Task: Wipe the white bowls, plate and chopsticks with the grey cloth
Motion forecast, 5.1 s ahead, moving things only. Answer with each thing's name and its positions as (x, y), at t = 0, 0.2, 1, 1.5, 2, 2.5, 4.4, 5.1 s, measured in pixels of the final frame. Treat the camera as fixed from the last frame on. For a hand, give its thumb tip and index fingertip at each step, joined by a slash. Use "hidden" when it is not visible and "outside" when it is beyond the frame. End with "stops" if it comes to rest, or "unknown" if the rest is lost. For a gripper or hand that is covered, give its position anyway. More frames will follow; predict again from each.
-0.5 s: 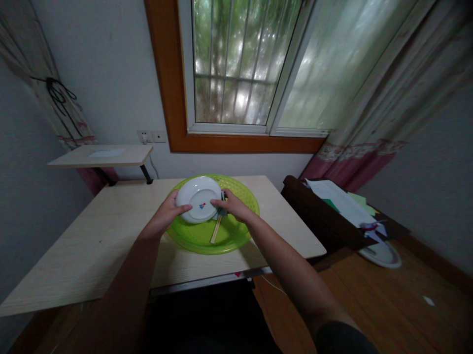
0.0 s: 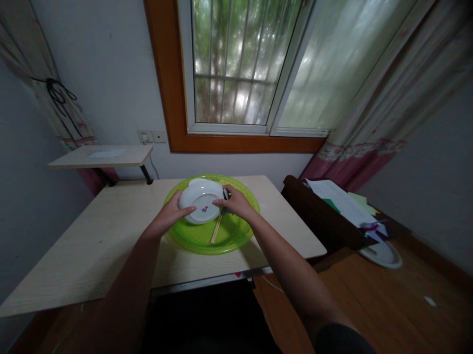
grey cloth: (225, 195) (223, 195) (209, 184) (210, 185) (215, 186) (199, 186) (212, 187) (216, 187)
right hand: (214, 202)/(219, 191) (213, 206)/(216, 191) (201, 205)/(195, 186) (200, 202)/(197, 186) (212, 191)/(209, 182) (187, 213)/(179, 198) (206, 195)/(206, 182) (208, 199)/(210, 183)

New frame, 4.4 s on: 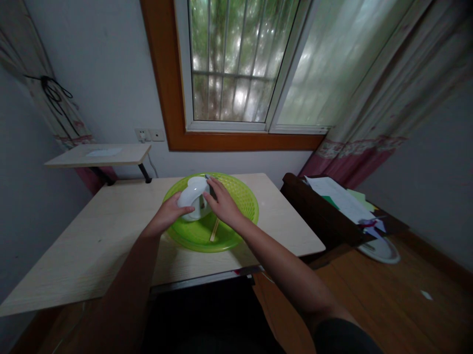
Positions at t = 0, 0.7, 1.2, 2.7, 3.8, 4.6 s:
grey cloth: (211, 185) (215, 185) (224, 191) (218, 187) (217, 186) (214, 185)
right hand: (205, 194)/(205, 180) (206, 197)/(209, 182) (213, 199)/(219, 186) (211, 193)/(213, 183) (211, 193)/(211, 183) (204, 200)/(203, 181)

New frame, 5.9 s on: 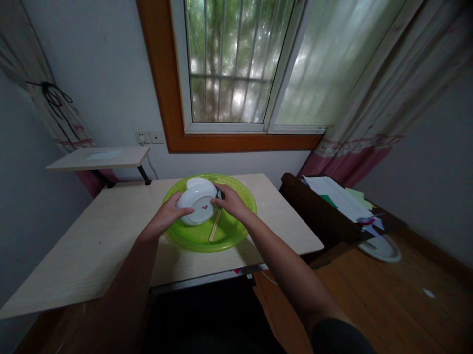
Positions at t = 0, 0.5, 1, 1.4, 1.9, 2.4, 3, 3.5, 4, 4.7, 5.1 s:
grey cloth: (220, 193) (210, 189) (207, 185) (206, 183) (222, 194) (219, 189) (199, 182) (213, 188) (202, 182) (221, 194) (219, 192)
left hand: (193, 210)/(188, 199) (192, 210)/(189, 199) (192, 207)/(188, 198) (190, 204)/(185, 192) (190, 204)/(184, 191) (194, 207)/(189, 194) (192, 207)/(188, 192) (191, 205)/(186, 191) (189, 203)/(183, 191) (190, 205)/(183, 191) (193, 208)/(188, 198)
right hand: (212, 201)/(211, 185) (209, 199)/(202, 185) (204, 201)/(197, 188) (199, 200)/(194, 188) (211, 199)/(215, 187) (211, 195)/(210, 185) (193, 200)/(185, 188) (204, 194)/(207, 178) (195, 202)/(189, 186) (210, 199)/(213, 189) (210, 203)/(212, 187)

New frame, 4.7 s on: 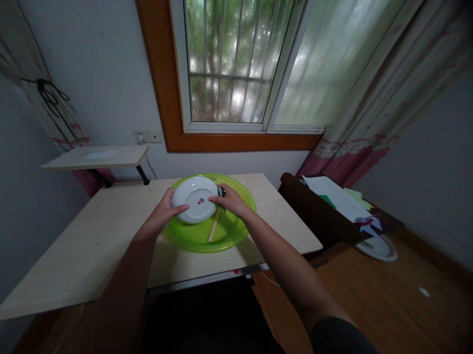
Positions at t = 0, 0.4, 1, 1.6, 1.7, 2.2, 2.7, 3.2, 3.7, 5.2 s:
grey cloth: (220, 194) (218, 192) (207, 186) (210, 186) (216, 187) (206, 187) (209, 187) (223, 201) hidden (205, 207)
left hand: (189, 205)/(182, 191) (192, 209)/(187, 198) (192, 211)/(186, 203) (190, 209)/(186, 199) (190, 208)/(186, 198) (192, 209)/(186, 200) (188, 207)/(184, 195) (188, 205)/(184, 193) (190, 205)/(187, 190) (177, 191)/(181, 185)
right hand: (209, 199)/(212, 189) (209, 203)/(211, 187) (198, 202)/(195, 188) (204, 198)/(204, 185) (211, 194)/(212, 187) (207, 193)/(199, 181) (202, 201)/(203, 181) (210, 204)/(214, 197) unknown

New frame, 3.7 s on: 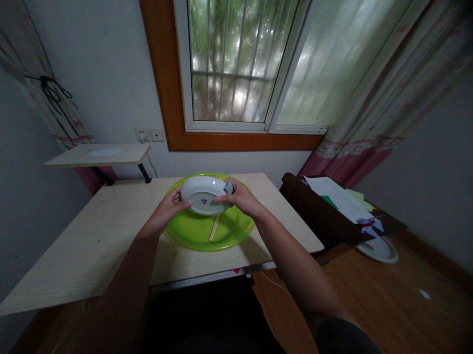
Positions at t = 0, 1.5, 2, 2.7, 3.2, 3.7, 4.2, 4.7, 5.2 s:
white plate: (205, 195) (197, 197) (196, 196) (198, 201) (196, 196) (199, 200) stops
grey cloth: hidden (207, 205) (200, 206) (192, 191) (203, 208) (186, 203) (210, 195) (191, 216) (188, 194)
left hand: (192, 203)/(189, 189) (179, 190)/(183, 184) stops

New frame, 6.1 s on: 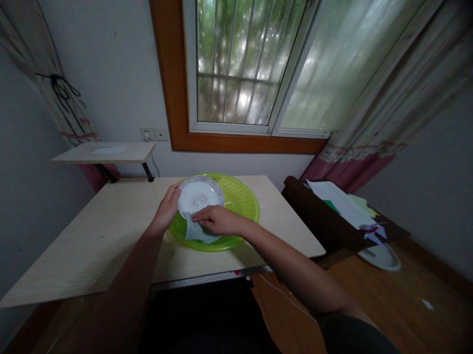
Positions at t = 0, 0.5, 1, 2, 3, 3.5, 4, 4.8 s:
grey cloth: (198, 228) (190, 201) (207, 192) (186, 196) (196, 217) (195, 193) stops
right hand: (201, 222)/(192, 224) (185, 217)/(179, 204) (212, 200)/(205, 191) (186, 211)/(182, 204) (206, 222)/(190, 222) (202, 198)/(193, 191) unknown

